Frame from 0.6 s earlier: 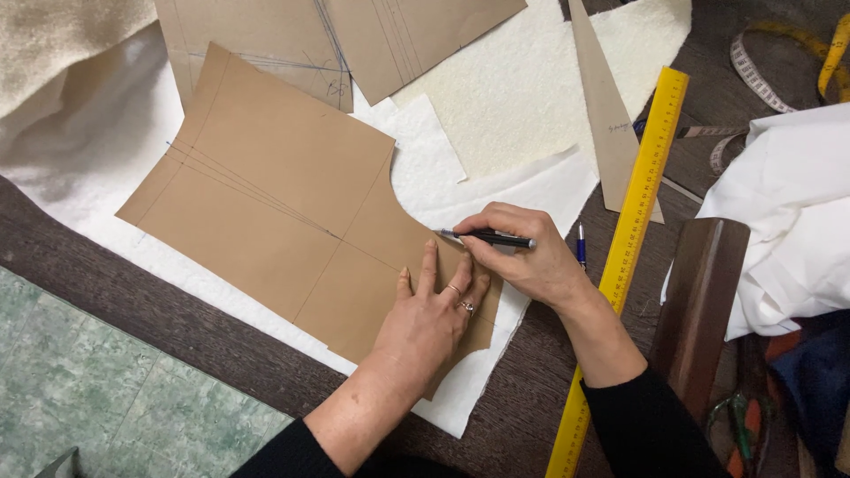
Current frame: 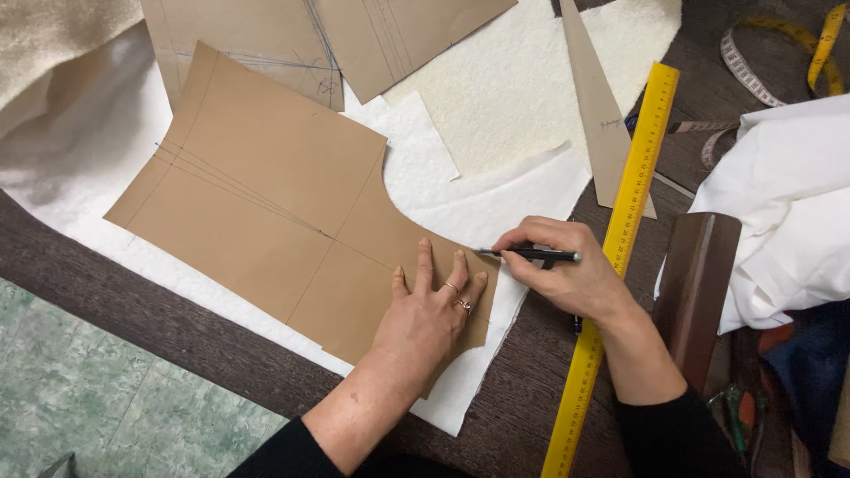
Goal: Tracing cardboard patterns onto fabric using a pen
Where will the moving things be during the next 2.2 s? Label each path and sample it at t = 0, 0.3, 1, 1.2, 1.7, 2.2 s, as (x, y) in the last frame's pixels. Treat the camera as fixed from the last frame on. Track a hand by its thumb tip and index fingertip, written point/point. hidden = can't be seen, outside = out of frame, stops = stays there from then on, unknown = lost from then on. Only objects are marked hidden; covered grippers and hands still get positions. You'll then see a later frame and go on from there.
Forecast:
black and silver pen: (531, 254) (550, 259) (621, 228) (665, 226) stops
left hand: (451, 313)/(481, 279) (456, 309)/(486, 276) (448, 318)/(490, 275) (442, 312)/(473, 274) (446, 333)/(452, 269) (446, 335)/(450, 267)
right hand: (503, 255)/(496, 249) (522, 259)/(515, 252) (581, 232)/(580, 235) (635, 199)/(668, 241) (673, 304)/(677, 298) (720, 416)/(754, 382)

